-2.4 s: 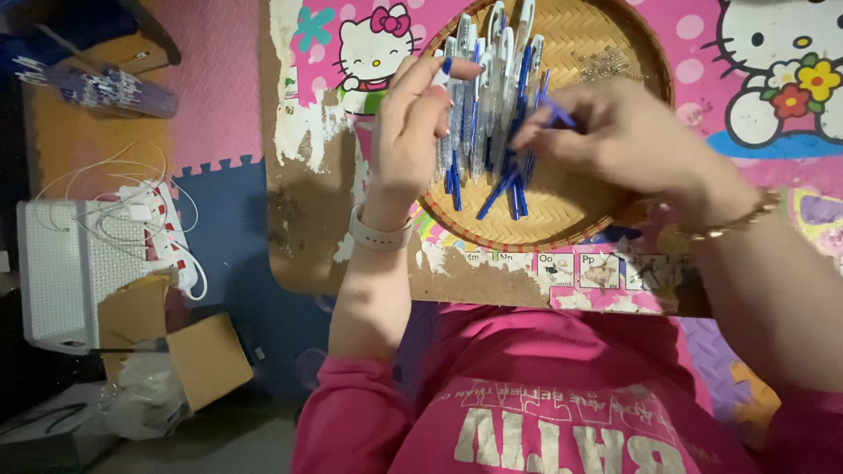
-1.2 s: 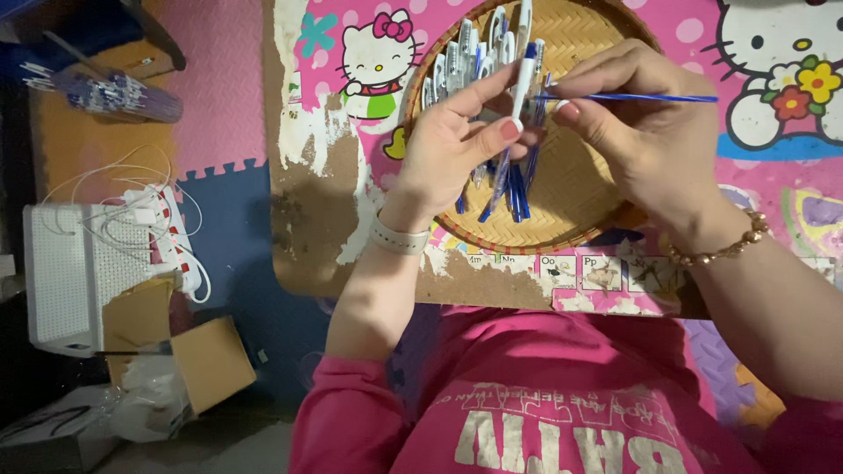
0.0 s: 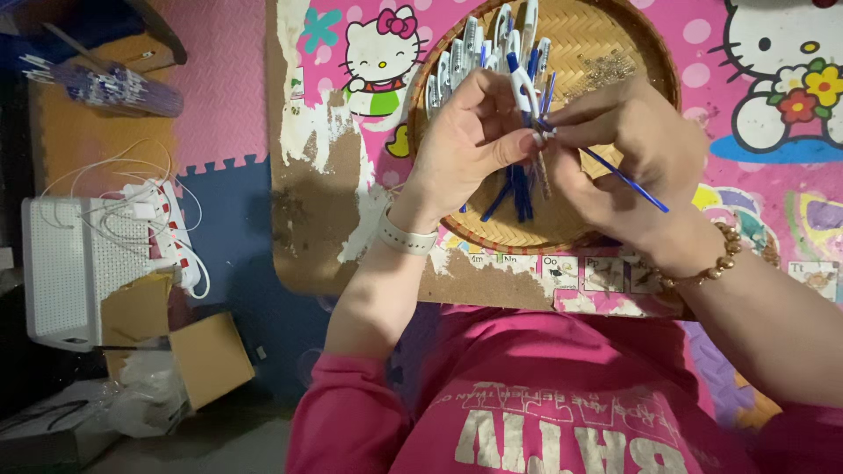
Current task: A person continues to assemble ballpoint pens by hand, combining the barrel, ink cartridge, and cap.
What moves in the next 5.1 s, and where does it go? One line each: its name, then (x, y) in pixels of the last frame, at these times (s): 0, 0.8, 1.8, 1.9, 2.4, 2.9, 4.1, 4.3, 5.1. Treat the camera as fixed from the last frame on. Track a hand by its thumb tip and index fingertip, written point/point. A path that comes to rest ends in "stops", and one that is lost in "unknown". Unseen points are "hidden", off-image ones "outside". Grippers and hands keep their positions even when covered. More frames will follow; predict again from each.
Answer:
blue ink refill: (609, 167) (595, 179) (644, 154) (698, 139) (674, 68) (749, 26) (624, 98) (618, 97) (678, 57)
clear pen barrel with white clip: (532, 121) (530, 115) (538, 118) (538, 122) (546, 146) (541, 158) (489, 89) (482, 85) hidden
blue pen plunger: (516, 71) (505, 74) (544, 63) (548, 63) (591, 78) (639, 75) (622, 163) stops
blue ink refill: hidden hidden hidden hidden hidden hidden (571, 124) (561, 120) (599, 100)
left hand: (535, 141)/(517, 102) (535, 136)/(513, 108) (536, 137)/(532, 89) (537, 141)/(545, 100) (539, 156)/(559, 97) (541, 158)/(566, 103) (475, 91)/(495, 74) (464, 90)/(486, 72) (531, 132)/(510, 110)
right hand: (558, 146)/(559, 163) (553, 132)/(563, 145) (591, 121)/(570, 112) (644, 100)/(589, 83) (601, 55)/(596, 71) (658, 24)/(671, 54) (577, 140)/(568, 116) (568, 133)/(578, 134) (598, 78)/(619, 92)

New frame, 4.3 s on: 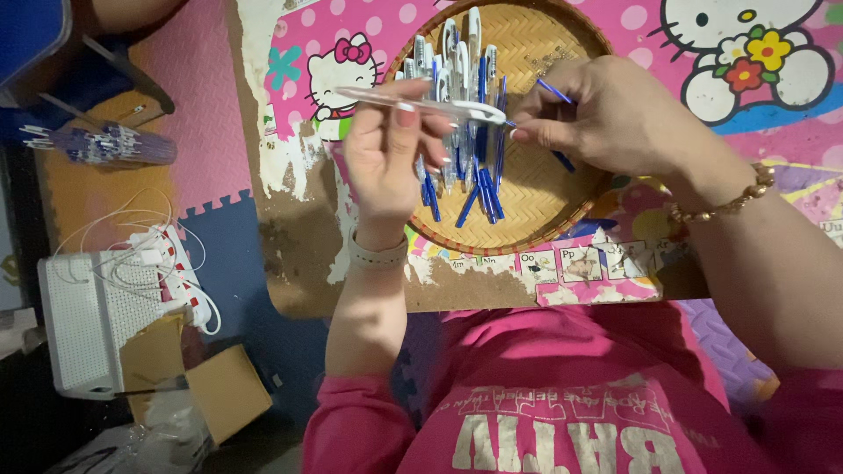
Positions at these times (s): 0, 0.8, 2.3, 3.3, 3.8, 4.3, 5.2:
blue ink refill: (558, 93) (604, 49) (551, 77) (507, 108) (488, 121) (488, 121) (629, 61)
blue ink refill: (506, 124) (541, 99) (427, 90) hidden hidden hidden hidden
left hand: (404, 110)/(424, 89) (476, 139)/(459, 120) (413, 121)/(399, 137) (515, 156)/(510, 93) (334, 93)/(355, 62) (346, 94)/(374, 70) (485, 127)/(486, 81)
right hand: (519, 134)/(528, 133) (536, 79)/(557, 89) (489, 113)/(502, 110) unknown

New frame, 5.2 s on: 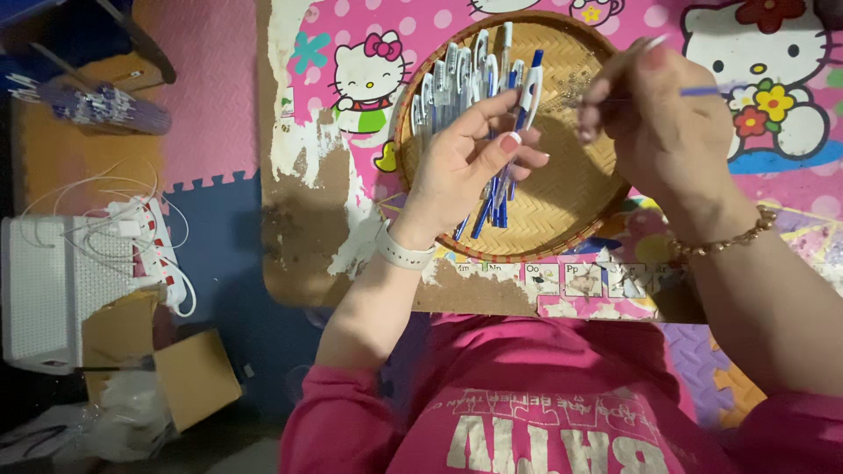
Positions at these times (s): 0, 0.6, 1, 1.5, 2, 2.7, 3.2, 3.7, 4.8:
blue ink refill: (665, 95) (638, 103) (633, 128) (647, 132) (630, 138) (632, 141) (612, 156) (604, 160) (607, 167)
clear pen barrel with white clip: (520, 125) (526, 137) (530, 144) (528, 144) (525, 149) (532, 144) (534, 143) (537, 140) (526, 129)
blue pen plunger: (535, 67) (531, 70) (538, 77) (536, 81) (531, 83) (530, 74) (529, 77) (527, 81) (497, 83)
left hand: (516, 138)/(519, 95) (517, 145)/(527, 110) (525, 151)/(534, 108) (530, 155)/(528, 101) (534, 159)/(536, 103) (525, 150)/(532, 96) (528, 151)/(533, 95) (530, 149)/(531, 94) (525, 148)/(510, 100)
right hand: (662, 42)/(592, 95) (572, 101)/(592, 97) (571, 114)/(588, 117) (578, 110)/(601, 118) (565, 125)/(587, 129) (566, 125)/(586, 130) (560, 135)/(562, 147) (563, 152)/(549, 160) (544, 133)/(544, 152)

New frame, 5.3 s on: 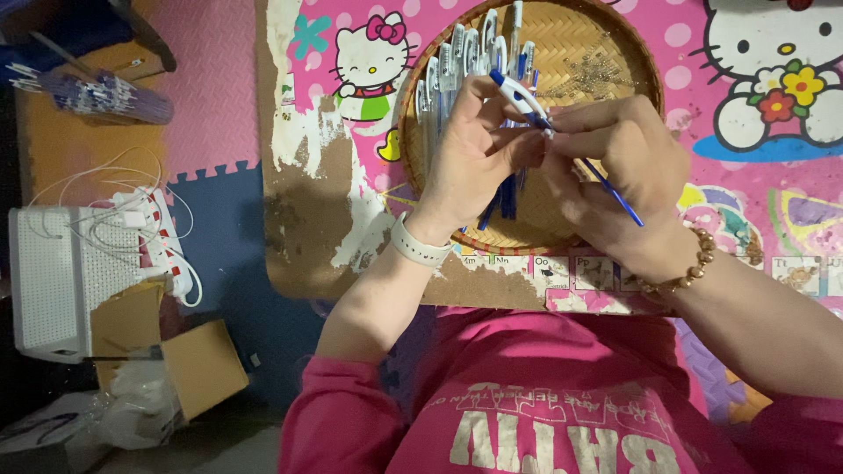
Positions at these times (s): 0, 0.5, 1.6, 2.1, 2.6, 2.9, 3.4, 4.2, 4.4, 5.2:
blue ink refill: (595, 175) (595, 176) (604, 169) (652, 69) (719, 32) (582, 114) (630, 113) (695, 39) (686, 37) (701, 25)
clear pen barrel with white clip: (539, 120) (537, 121) (535, 119) (546, 156) (518, 150) (491, 129) (563, 104) (638, 87) (640, 115) (667, 102)
blue pen plunger: (502, 80) (498, 84) (494, 80) (578, 97) (614, 79) (533, 169) hidden hidden hidden hidden
blue ink refill: hidden hidden hidden hidden hidden hidden hidden (535, 77) (536, 79) (485, 96)
left hand: (543, 141)/(515, 111) (542, 139)/(518, 104) (541, 138)/(520, 104) (539, 167)/(555, 115) (514, 154)/(538, 86) (494, 115)/(482, 34) (486, 99)/(500, 79) (479, 93)/(487, 82) (479, 93)/(488, 84) (434, 90)/(428, 80)
right hand: (555, 135)/(564, 145) (553, 134)/(557, 149) (553, 135)/(524, 157) (592, 81)/(604, 102) (634, 36)/(644, 39) (534, 141)/(552, 141) (574, 100)/(570, 103) (605, 64)/(617, 56) (605, 61)/(624, 81) (655, 22)/(649, 58)

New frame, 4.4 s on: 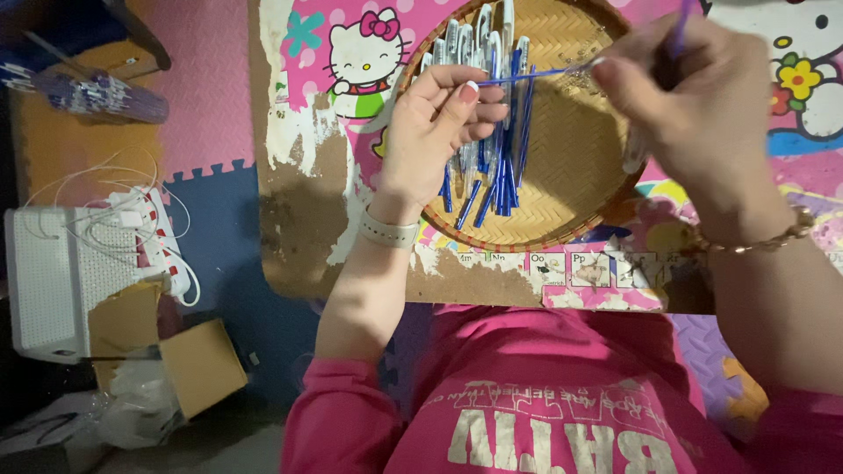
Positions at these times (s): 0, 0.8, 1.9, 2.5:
blue ink refill: (680, 33) (694, 20) (520, 81) (486, 134)
clear pen barrel with white clip: (634, 112) (661, 98) (506, 122) hidden
blue ink refill: (529, 76) (479, 94) (419, 87) (427, 102)
left hand: (473, 91)/(481, 81) (427, 88)/(421, 78) (429, 82)/(431, 61) (407, 73)/(417, 51)
right hand: (598, 57)/(617, 77) (648, 17)/(643, 54) (493, 118)/(494, 81) (511, 110)/(461, 98)

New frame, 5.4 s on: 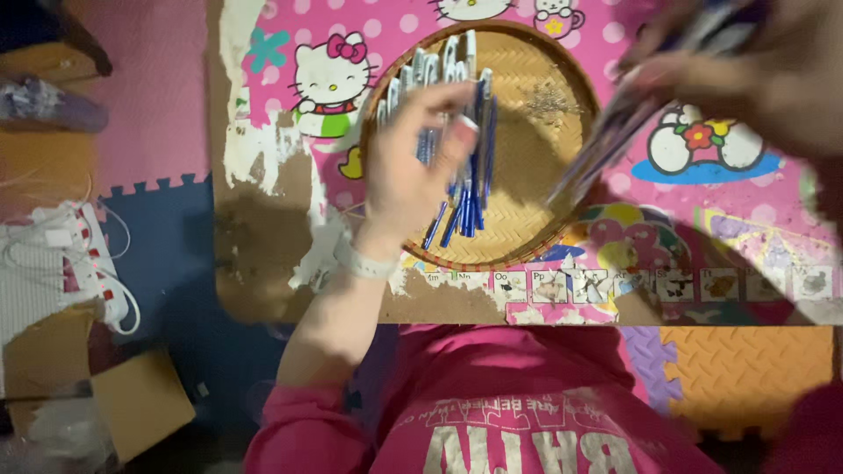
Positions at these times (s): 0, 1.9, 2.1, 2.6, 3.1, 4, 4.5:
bunch of blue and white pens: (639, 105) (669, 177) (670, 178) (698, 193) stops
clear plastic jar of pens: hidden (810, 22) (810, 22) (810, 22) (795, 60) (762, 142) (742, 160)
round woven bamboo tray: (479, 145) (454, 126) (453, 121) (462, 124) stops
left hand: (474, 123)/(471, 85) (531, 223)/(545, 219) (531, 223)/(546, 219) (531, 219)/(551, 216) (720, 188)/(775, 141) (692, 205)/(705, 146) (700, 63)/(633, 117)
right hand: (603, 103)/(614, 88) (663, 128)/(710, 152) (671, 129)/(707, 139) outside unknown

